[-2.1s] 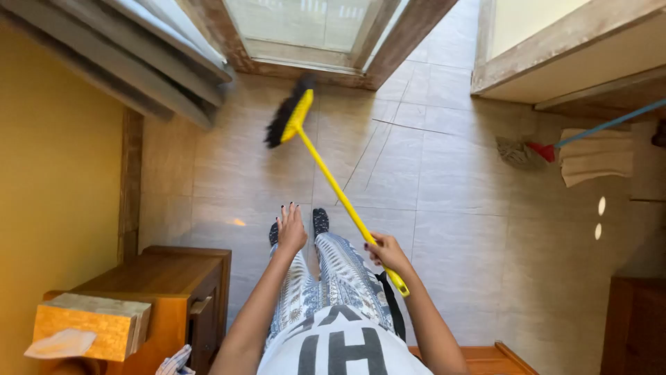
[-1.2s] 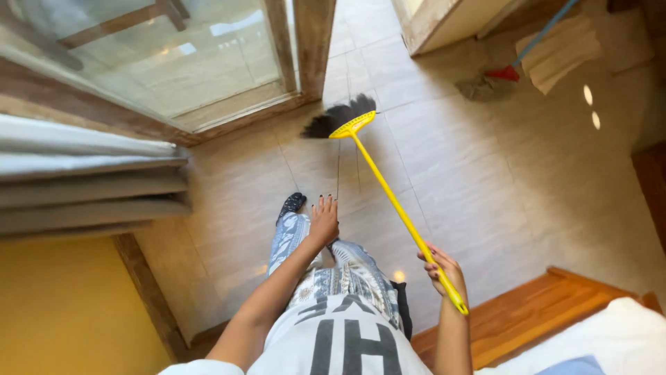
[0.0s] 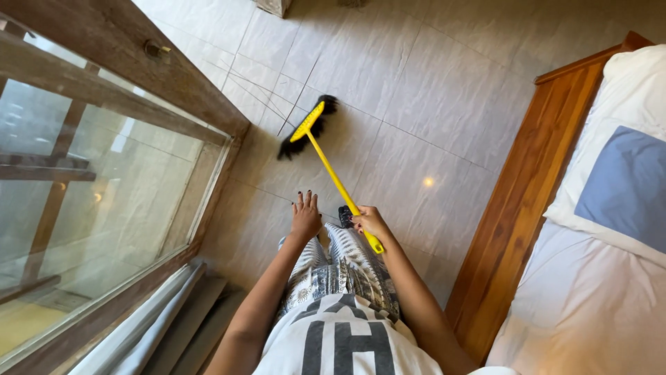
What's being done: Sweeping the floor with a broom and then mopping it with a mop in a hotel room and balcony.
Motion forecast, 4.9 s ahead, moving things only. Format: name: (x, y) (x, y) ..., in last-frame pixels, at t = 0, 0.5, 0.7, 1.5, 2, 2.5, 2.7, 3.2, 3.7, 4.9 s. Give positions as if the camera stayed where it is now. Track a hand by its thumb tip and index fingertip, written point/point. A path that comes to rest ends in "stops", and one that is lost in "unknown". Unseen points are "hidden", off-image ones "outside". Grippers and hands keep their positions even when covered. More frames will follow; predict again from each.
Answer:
yellow broom with black bristles: (333, 175) (453, 153) (442, 152) (462, 64) (428, 52) outside outside outside outside (329, 64)
left hand: (319, 215)/(314, 195) (344, 180)/(339, 160) (353, 167)/(347, 147) (388, 120)/(386, 100) (395, 59)/(394, 39) (371, 33)/(359, 18) (376, 16)/(358, 6) (367, 22)/(348, 8) (331, 30)/(316, 20) (296, 58)/(280, 54)
right hand: (351, 219)/(347, 209) (454, 209)/(458, 202) (446, 184)/(449, 184) (483, 126)/(483, 124) (453, 87)/(456, 89) outside outside outside outside/(450, 0) (354, 13)/(349, 26)

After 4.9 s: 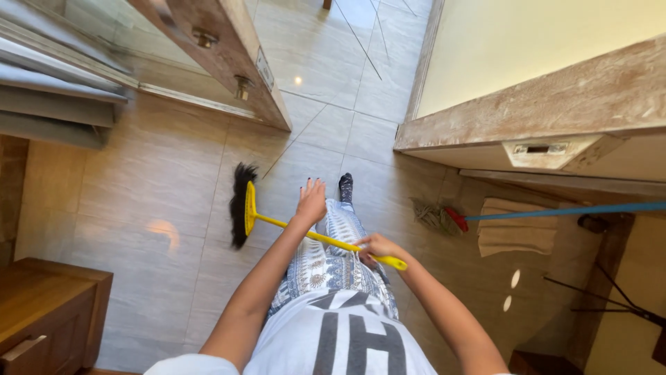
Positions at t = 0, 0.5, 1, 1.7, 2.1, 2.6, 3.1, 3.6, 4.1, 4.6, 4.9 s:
yellow broom with black bristles: (315, 236) (404, 154) (357, 141) (402, 55) outside outside outside outside outside (357, 26) (357, 41)
left hand: (320, 200)/(323, 183) (336, 200)/(336, 178) (359, 171)/(360, 146) (345, 92)/(344, 68) (318, 49)/(304, 23) (295, 64)/(277, 44) (298, 52)/(285, 39) (307, 36)/(291, 22) (317, 33)/(301, 13) (319, 29)/(308, 7) (336, 30)/(326, 11)
right hand: (361, 255)/(352, 249) (433, 184)/(428, 175) (401, 194)/(399, 179) (414, 91)/(410, 91) (375, 36)/(367, 35) outside outside (320, 14)/(319, 22) (304, 1)/(302, 5) (384, 59)/(381, 64) (394, 82)/(389, 81)

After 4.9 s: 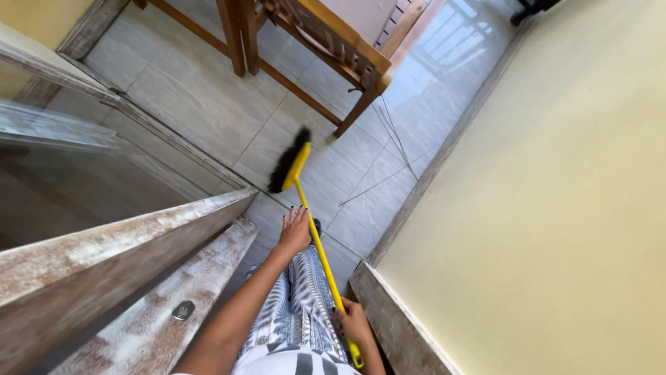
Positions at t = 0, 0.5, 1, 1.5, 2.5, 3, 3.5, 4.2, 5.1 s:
yellow broom with black bristles: (321, 250) (374, 241) (402, 284) (385, 251) (399, 206) (417, 212) (452, 128) (448, 127) (512, 97)
thin twig: (377, 183) (377, 183) (377, 183) (419, 185) (577, 64) (577, 64) (621, 5) (479, 58) (479, 58)
left hand: (306, 233)/(305, 211) (316, 239)/(318, 217) (354, 235)/(364, 217) (355, 217)/(370, 205) (351, 184)/(366, 173) (364, 181)/(376, 174) (391, 168)/(399, 158) (428, 123)/(435, 114) (460, 74)/(466, 68)
right hand: (335, 311)/(333, 302) (376, 286)/(378, 291) outside (377, 283)/(372, 286) (387, 240)/(382, 242) (388, 259)/(387, 258) (444, 158)/(443, 157) (472, 166)/(466, 159) (510, 128)/(507, 126)

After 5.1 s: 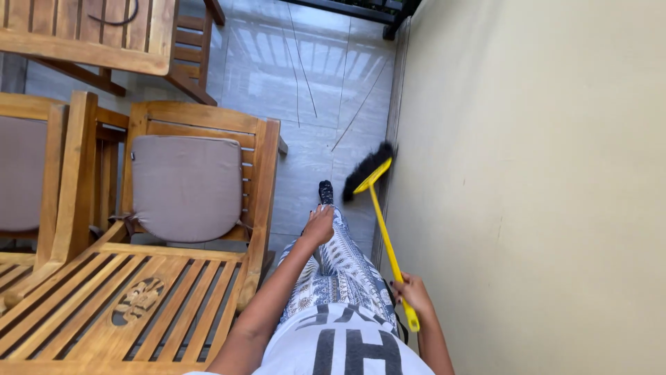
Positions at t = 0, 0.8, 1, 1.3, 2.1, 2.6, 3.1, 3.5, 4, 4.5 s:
yellow broom with black bristles: (385, 235) (389, 130) (392, 160) (374, 102) (358, 79) (377, 47) (416, 154) (360, 89) (398, 106) (367, 89)
left hand: (325, 225)/(331, 207) (338, 168)/(342, 151) (332, 152)/(337, 136) (320, 122)/(326, 107) (330, 109)/(334, 94) (337, 88)/(337, 75) (335, 99)/(340, 88) (322, 109)/(329, 96) (320, 102)/(325, 90) (324, 106)/(330, 92)
right hand: (392, 284)/(390, 277) (406, 192)/(402, 192) (402, 202)/(399, 197) (389, 141)/(385, 140) (377, 118)/(375, 119) (430, 93)/(425, 95) (435, 207)/(434, 206) (376, 125)/(374, 127) (413, 163)/(415, 159) (394, 145)/(393, 139)

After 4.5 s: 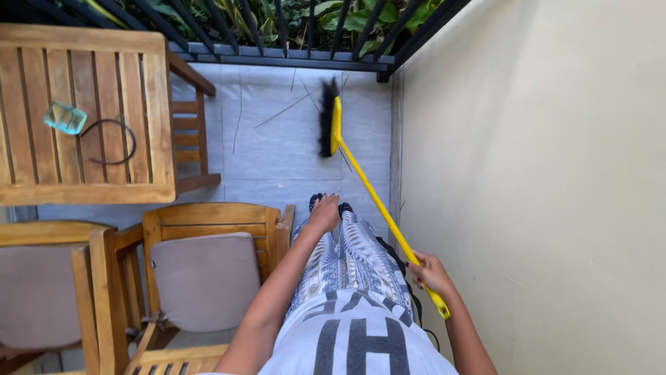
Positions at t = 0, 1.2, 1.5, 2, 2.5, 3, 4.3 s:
yellow broom with black bristles: (377, 200) (347, 197) (309, 151) (354, 104) (331, 70) (349, 126) (363, 111)
left hand: (334, 212)/(338, 194) (330, 188)/(327, 171) (323, 181)/(313, 168) (335, 160)/(321, 147) (327, 162)/(314, 148) (317, 157)/(306, 142) (340, 161)/(329, 146)
right hand: (409, 266)/(407, 250) (405, 215)/(399, 216) (363, 143)/(359, 143) (407, 113)/(406, 114) (375, 67)/(384, 69) (406, 107)/(398, 104) (407, 111)/(401, 118)

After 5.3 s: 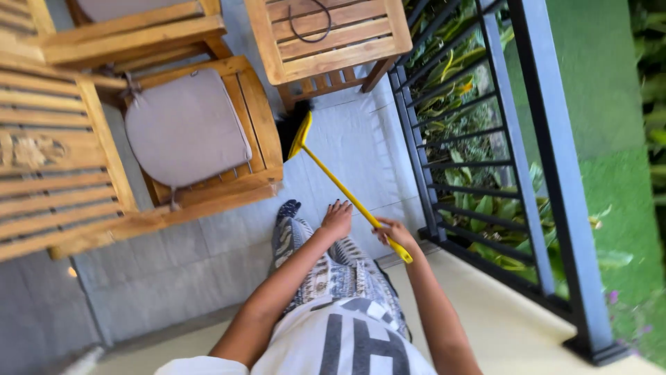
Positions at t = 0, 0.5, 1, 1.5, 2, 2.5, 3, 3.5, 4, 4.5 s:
yellow broom with black bristles: (341, 187) (399, 209) (325, 264) (156, 298) outside outside outside outside outside outside
left hand: (347, 218)/(350, 204) (346, 223)/(348, 206) (323, 249)/(328, 207) (195, 279)/(192, 269) (18, 335)/outside outside outside outside outside outside
right hand: (377, 230)/(373, 219) (412, 252)/(408, 254) (369, 270)/(363, 275) (147, 326)/(159, 326) outside outside outside outside outside outside

